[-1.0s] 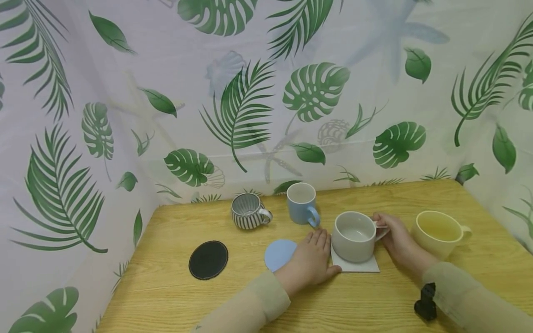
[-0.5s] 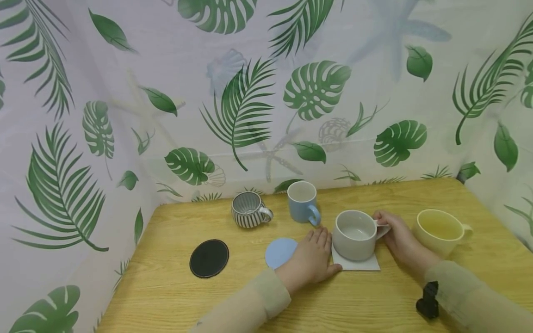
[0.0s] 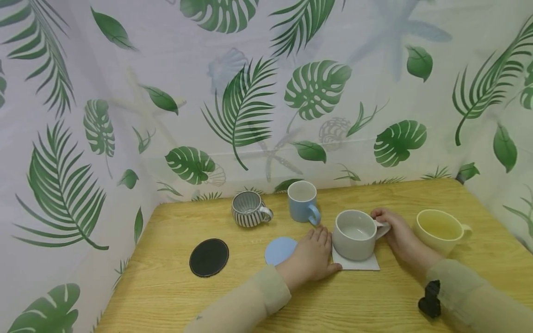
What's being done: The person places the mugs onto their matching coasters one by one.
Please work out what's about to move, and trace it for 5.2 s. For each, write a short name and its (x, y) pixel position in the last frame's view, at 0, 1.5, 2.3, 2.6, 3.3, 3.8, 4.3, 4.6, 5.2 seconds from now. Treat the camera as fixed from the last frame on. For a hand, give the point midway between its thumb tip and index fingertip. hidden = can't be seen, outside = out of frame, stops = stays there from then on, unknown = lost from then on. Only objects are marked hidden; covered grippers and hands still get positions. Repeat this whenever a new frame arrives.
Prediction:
left hand: (339, 243) (330, 241) (315, 238) (310, 237) (296, 240) (285, 244) (278, 247) stops

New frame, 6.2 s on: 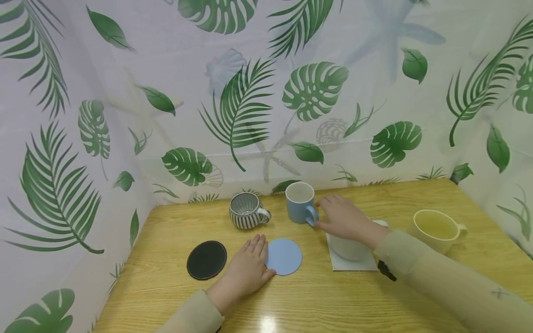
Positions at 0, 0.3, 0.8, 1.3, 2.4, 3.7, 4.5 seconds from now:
right hand: (320, 210) (317, 208) (316, 212) (317, 212) (315, 207) (325, 185) (328, 185)

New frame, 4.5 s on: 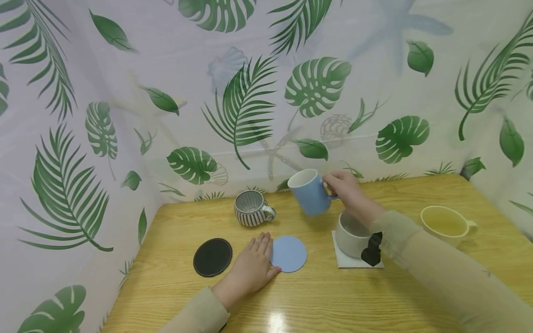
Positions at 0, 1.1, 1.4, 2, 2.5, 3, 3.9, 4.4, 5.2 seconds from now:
light blue mug: (309, 192) (300, 201) (298, 205) (292, 213) (291, 220) (289, 226) (287, 234) stops
right hand: (332, 182) (326, 190) (325, 193) (322, 201) (320, 209) (318, 214) (315, 223) (315, 225) (315, 231)

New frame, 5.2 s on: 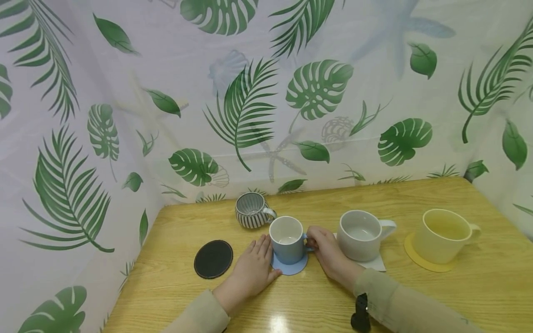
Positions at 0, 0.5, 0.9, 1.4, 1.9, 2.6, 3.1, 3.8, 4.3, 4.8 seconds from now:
right hand: (316, 233) (315, 235) (316, 234) (316, 232) (315, 232) (314, 232) (313, 230) (312, 225) (312, 217) (308, 204)

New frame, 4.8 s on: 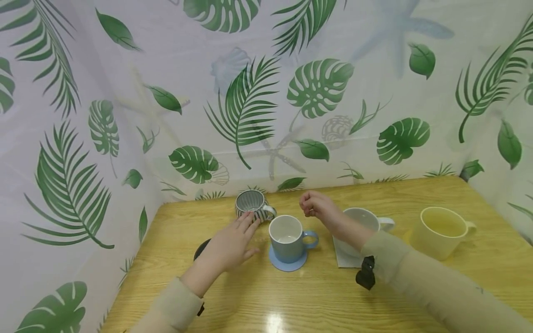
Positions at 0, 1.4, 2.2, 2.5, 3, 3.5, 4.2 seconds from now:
left hand: (268, 229) (223, 230) (219, 242) (218, 246) (219, 249) stops
right hand: (307, 202) (292, 190) (286, 186) (281, 187) (277, 188) (279, 193) (279, 199)

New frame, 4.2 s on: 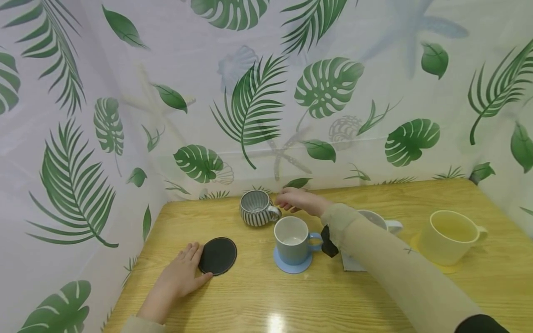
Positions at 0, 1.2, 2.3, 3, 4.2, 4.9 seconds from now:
black and white striped mug: (257, 208) (256, 208) (259, 205) (266, 202) (248, 207) (236, 214)
right hand: (284, 200) (282, 209) (279, 200) (285, 189) (275, 190) (265, 196)

